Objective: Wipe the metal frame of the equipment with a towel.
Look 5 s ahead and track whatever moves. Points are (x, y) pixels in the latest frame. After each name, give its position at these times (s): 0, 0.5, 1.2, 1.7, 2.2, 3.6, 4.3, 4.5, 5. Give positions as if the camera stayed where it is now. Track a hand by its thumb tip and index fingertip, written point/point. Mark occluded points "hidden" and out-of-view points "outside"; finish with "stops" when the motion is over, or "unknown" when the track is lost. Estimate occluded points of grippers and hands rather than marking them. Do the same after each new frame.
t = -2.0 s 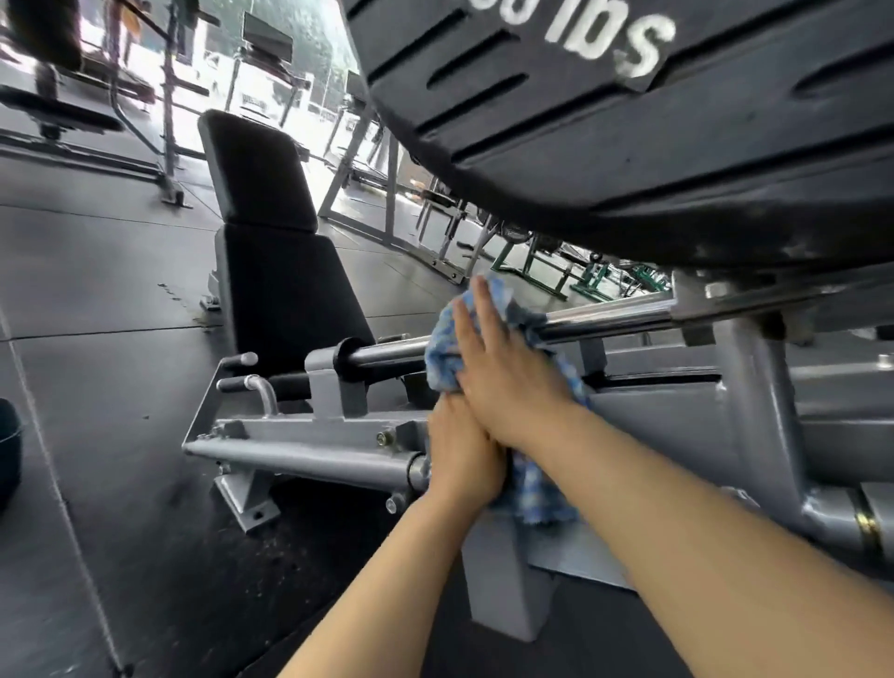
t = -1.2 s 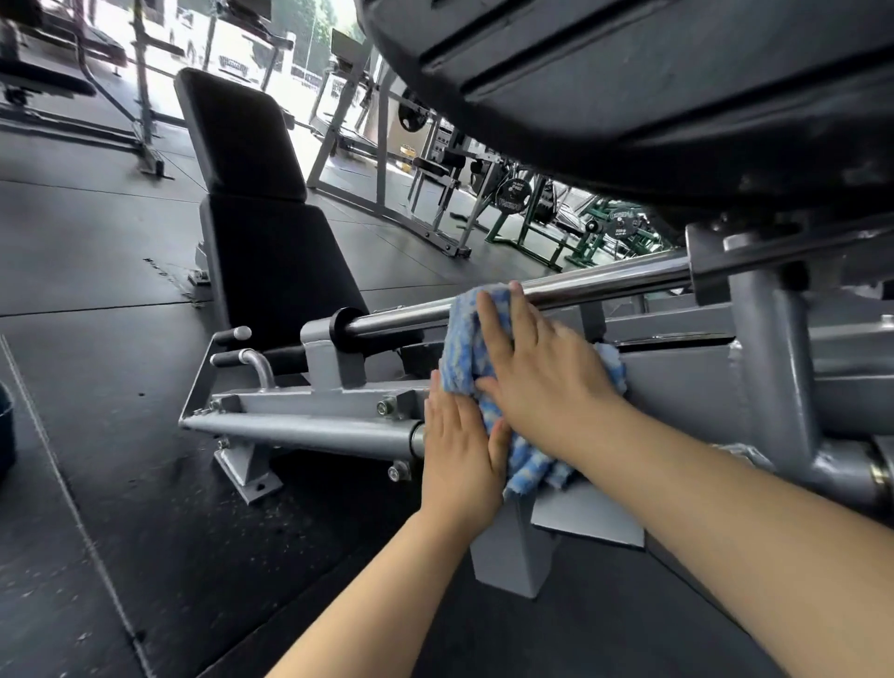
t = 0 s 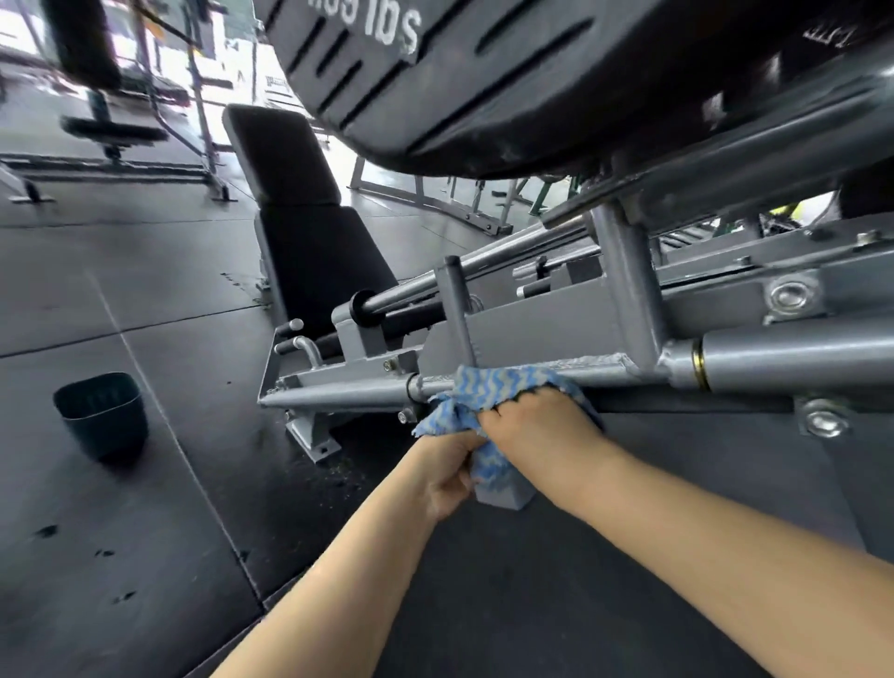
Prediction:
blue and white wavy-striped towel: (499, 408) (489, 372) (434, 372) (412, 366) (392, 305) (387, 305) (511, 244) (533, 263) (519, 271)
left hand: (493, 439)/(500, 428) (425, 389)/(442, 390) (383, 382)/(405, 363) (377, 360)/(376, 355) (355, 294)/(343, 278) (374, 310)/(403, 297) (501, 219)/(531, 181) (516, 247)/(554, 255) (488, 246)/(515, 270)
right hand: (543, 508)/(525, 465) (468, 405)/(466, 394) (429, 384)/(437, 393) (431, 366)/(440, 361) (418, 318)/(429, 279) (386, 294)/(396, 268) (513, 187)/(554, 210) (532, 228)/(577, 228) (554, 284)/(552, 257)

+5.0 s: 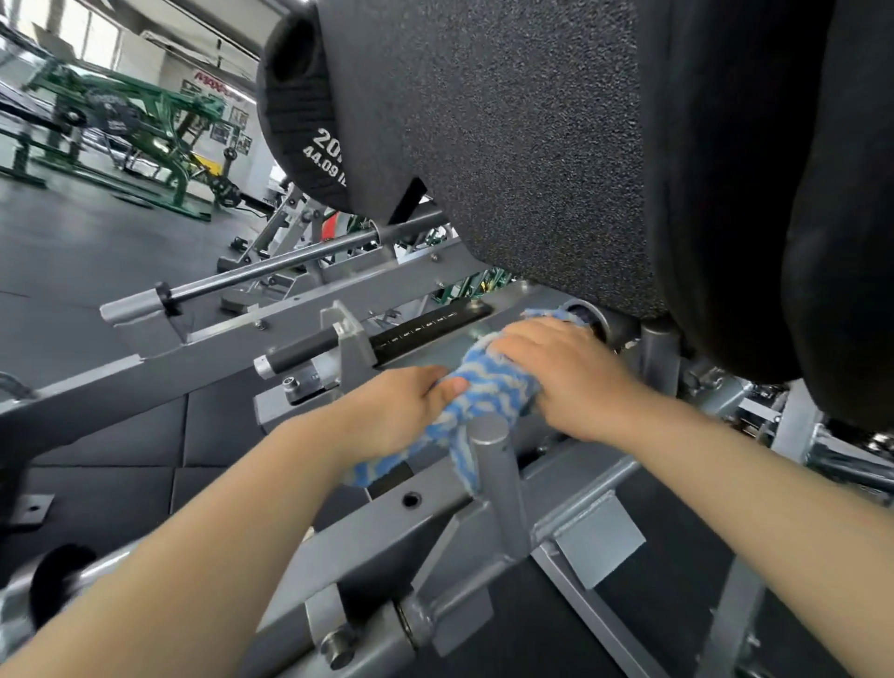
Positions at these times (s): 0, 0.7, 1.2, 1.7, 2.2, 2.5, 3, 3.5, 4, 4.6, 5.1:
blue and white wavy-striped towel: (482, 391) (512, 390) (469, 413) (378, 468) (185, 590) (181, 526) (110, 581) outside outside outside outside
left hand: (468, 376)/(459, 387) (527, 403)/(485, 388) (463, 416)/(449, 390) (359, 464)/(347, 435) outside/(133, 588) (77, 636)/(137, 573) outside/(84, 582) outside outside/(0, 616) outside outside
right hand: (546, 400)/(501, 364) (554, 352)/(545, 355) (523, 406)/(521, 384) (436, 466)/(434, 448) (188, 584)/(209, 534) (229, 560)/(200, 557) (133, 594)/(123, 590) outside/(31, 558) outside/(54, 604) (9, 635)/outside (87, 578)/(29, 533)

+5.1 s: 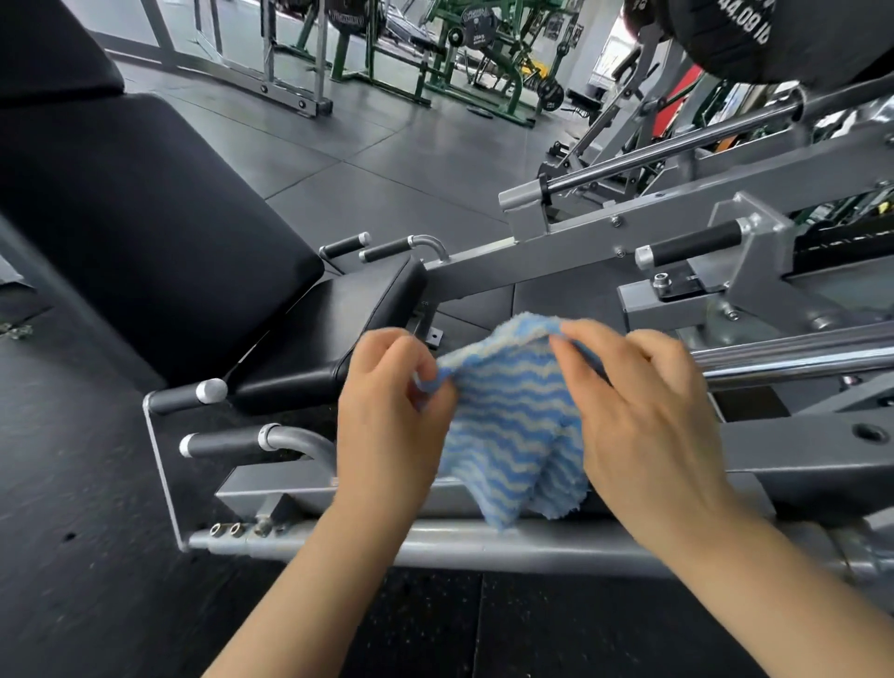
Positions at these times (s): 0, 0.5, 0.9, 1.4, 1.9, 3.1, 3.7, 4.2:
blue and white wavy-striped towel: (510, 417) (498, 430) (466, 421) (508, 414) (513, 433) (626, 522) (687, 495) (599, 518)
left hand: (436, 384)/(437, 383) (531, 435)/(518, 384) (502, 361)/(518, 399) (506, 418)/(451, 368) (518, 470)/(501, 437) (697, 576)/(683, 541) (763, 482)/(705, 413) (618, 582)/(613, 511)
right hand: (609, 369)/(568, 327) (563, 467)/(547, 371) (495, 430)/(525, 393) (549, 473)/(520, 416) (536, 539)/(560, 460) (713, 508)/(690, 513) (764, 471)/(733, 443) (653, 640)/(650, 570)

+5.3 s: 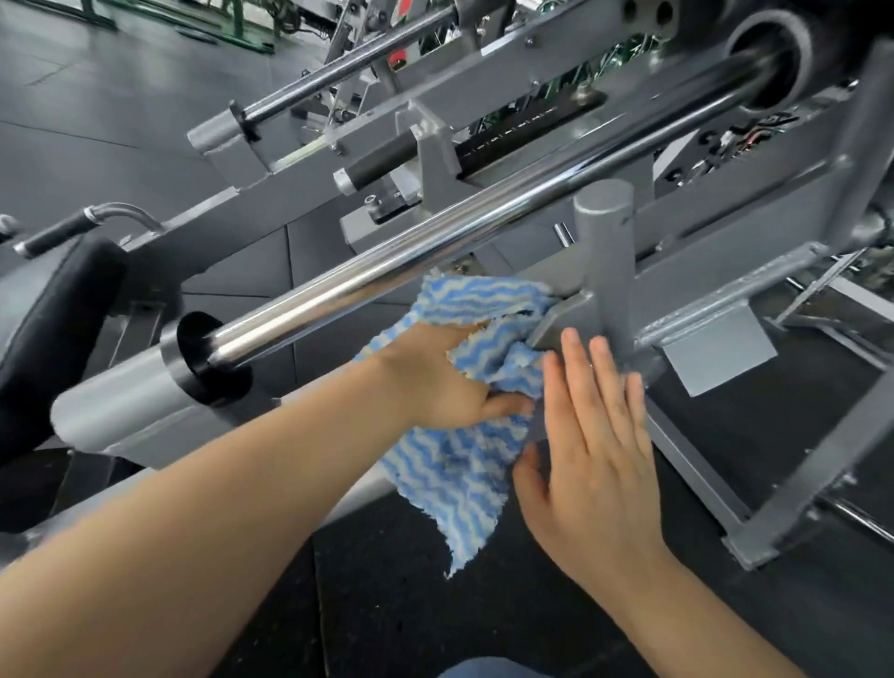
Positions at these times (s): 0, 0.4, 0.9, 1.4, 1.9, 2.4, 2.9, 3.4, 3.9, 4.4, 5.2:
blue and white wavy-striped towel: (461, 405) (426, 401) (455, 388) (504, 391) (487, 365) (593, 320) (702, 288) (722, 256) (722, 259) (581, 313) (547, 290)
left hand: (548, 401)/(542, 342) (479, 435)/(440, 414) (495, 393)/(505, 370) (586, 346)/(547, 374) (515, 350)/(502, 438) (679, 332)/(689, 240) (754, 216)/(748, 146) (655, 229)/(662, 186) (658, 212)/(656, 202) (526, 327)/(547, 293) (489, 389)/(507, 326)
right hand: (543, 435)/(555, 345) (616, 342)/(626, 341) (628, 306)/(597, 318) (634, 321)/(584, 326) (641, 319)/(587, 316) (685, 314)/(709, 315) (711, 196)/(717, 163) (766, 150)/(736, 212) (746, 190)/(787, 127) (586, 320)/(583, 322) (564, 203)/(572, 188)

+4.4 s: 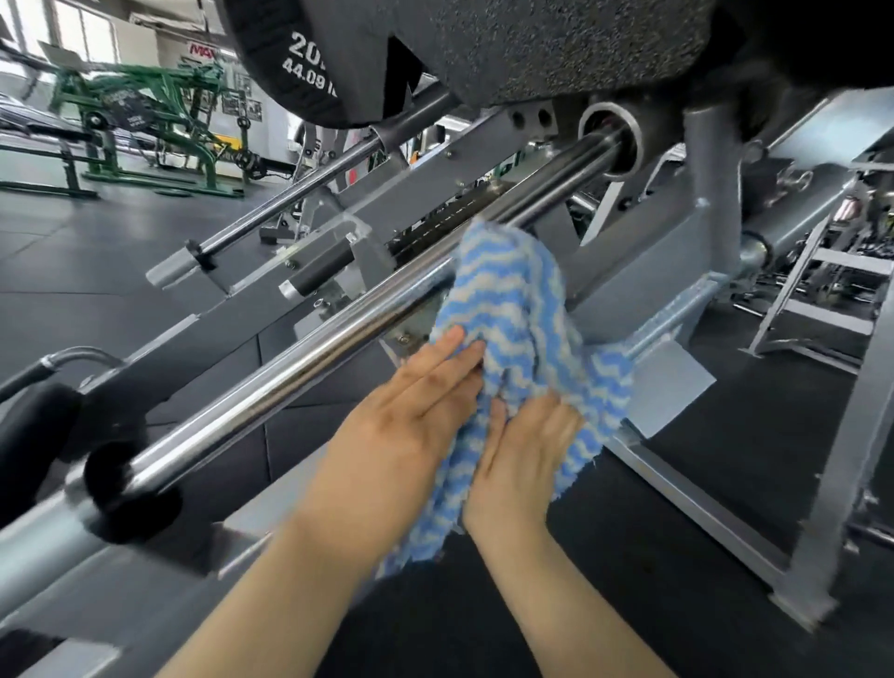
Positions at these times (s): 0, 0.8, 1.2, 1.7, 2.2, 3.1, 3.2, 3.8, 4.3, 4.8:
blue and white wavy-striped towel: (506, 377) (468, 361) (479, 372) (433, 450) (390, 523) outside outside outside outside outside
left hand: (451, 401)/(469, 364) (434, 473)/(443, 403) (459, 440)/(448, 427) (435, 528)/(402, 452) (298, 640)/(323, 492) outside outside outside outside outside
right hand: (511, 384)/(516, 386) (460, 279)/(464, 266) (494, 354)/(454, 269) (433, 463)/(433, 387) (385, 480)/(364, 453) outside/(177, 664) outside (184, 674)/(182, 673) outside outside

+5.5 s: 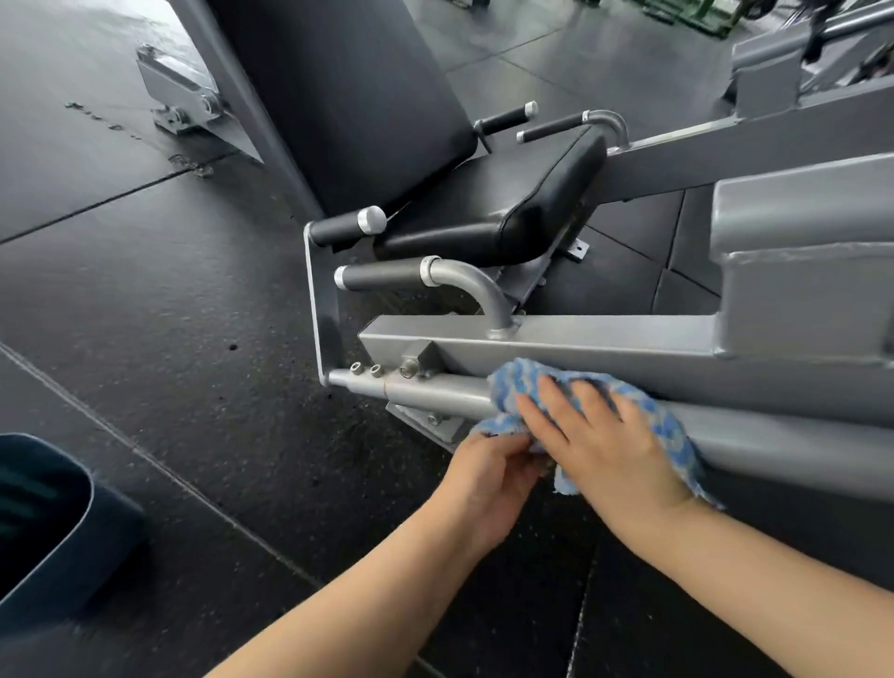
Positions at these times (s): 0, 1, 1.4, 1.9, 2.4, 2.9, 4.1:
blue and white wavy-striped towel: (580, 417) (442, 387) (437, 400) (406, 383) (400, 394) (348, 370) (359, 383)
left hand: (537, 441)/(555, 414) (401, 374)/(420, 376) (388, 405)/(401, 403) (386, 363)/(419, 376) (379, 371)/(397, 390) (281, 362)/(284, 389) (353, 370)/(377, 377)
right hand: (571, 424)/(536, 384) (424, 398)/(405, 360) (447, 437)/(420, 403) (444, 406)/(444, 379) (382, 385)/(383, 367) (372, 364)/(368, 360) (372, 402)/(367, 379)

